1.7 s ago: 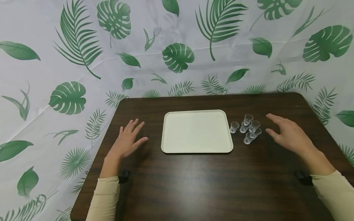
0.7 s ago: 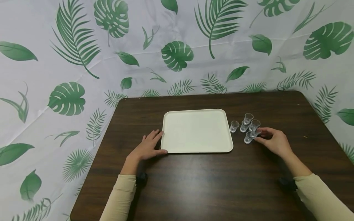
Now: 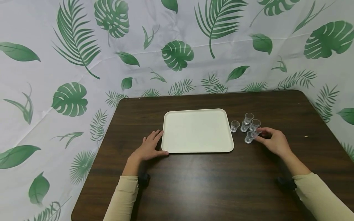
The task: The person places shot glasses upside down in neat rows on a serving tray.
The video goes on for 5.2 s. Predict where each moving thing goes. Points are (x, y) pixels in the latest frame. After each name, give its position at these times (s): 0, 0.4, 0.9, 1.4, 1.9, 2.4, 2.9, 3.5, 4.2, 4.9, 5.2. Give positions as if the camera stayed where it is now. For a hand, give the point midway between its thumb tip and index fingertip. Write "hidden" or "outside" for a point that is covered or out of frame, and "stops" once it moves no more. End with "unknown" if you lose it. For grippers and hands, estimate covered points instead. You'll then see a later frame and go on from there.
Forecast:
clear shot glass: (256, 133) (257, 133) (270, 117) (234, 115) (193, 127) (173, 127) stops
right hand: (257, 133) (259, 133) (271, 120) (236, 116) (192, 126) (173, 125) (171, 126) (172, 125) (203, 118) (270, 116) (260, 122)

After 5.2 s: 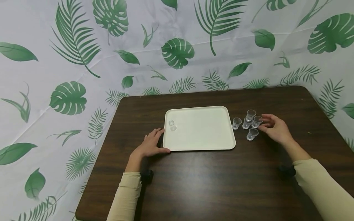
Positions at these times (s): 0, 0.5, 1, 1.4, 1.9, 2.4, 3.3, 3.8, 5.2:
clear shot glass: (257, 122) (257, 122) (257, 121) (258, 122) (264, 119) (259, 110) (206, 112) (183, 124) (180, 125)
right hand: (261, 120) (256, 123) (256, 123) (256, 123) (261, 122) (263, 110) (207, 112) (183, 120) (185, 120)

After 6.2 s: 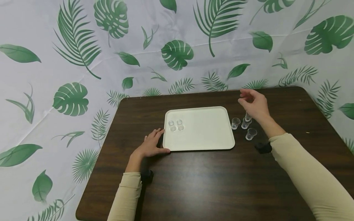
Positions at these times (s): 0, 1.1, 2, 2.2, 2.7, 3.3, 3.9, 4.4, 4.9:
clear shot glass: (248, 117) (249, 115) (249, 116) (250, 115) (251, 115) (249, 107) (229, 104) (203, 116) (191, 124)
right hand: (241, 95) (251, 118) (249, 118) (249, 118) (251, 117) (250, 110) (231, 106) (203, 116) (191, 121)

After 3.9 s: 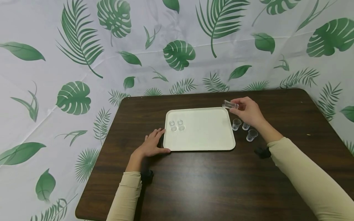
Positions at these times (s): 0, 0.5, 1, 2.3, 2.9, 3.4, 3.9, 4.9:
clear shot glass: (230, 105) (204, 116) (192, 124) (189, 125) stops
right hand: (232, 107) (204, 116) (192, 121) (188, 119) (218, 96) (256, 107) (252, 122) (248, 123)

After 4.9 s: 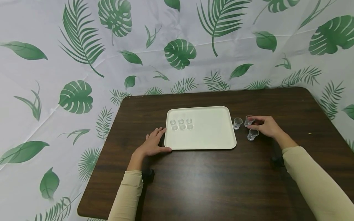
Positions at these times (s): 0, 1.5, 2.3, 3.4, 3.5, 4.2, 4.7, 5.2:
clear shot glass: (249, 122) (244, 101) (211, 113) (198, 123) stops
right hand: (249, 122) (247, 102) (212, 114) (197, 122) (197, 122) (198, 119) (206, 116) (232, 114)

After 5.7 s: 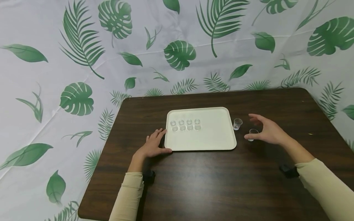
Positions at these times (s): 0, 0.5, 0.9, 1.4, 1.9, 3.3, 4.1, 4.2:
clear shot glass: (253, 135) (253, 135) (252, 135) (252, 134) (254, 133) (222, 113) (205, 124) (204, 124)
right hand: (248, 126) (251, 135) (250, 137) (251, 136) (253, 135) (223, 114) (205, 121) (205, 121)

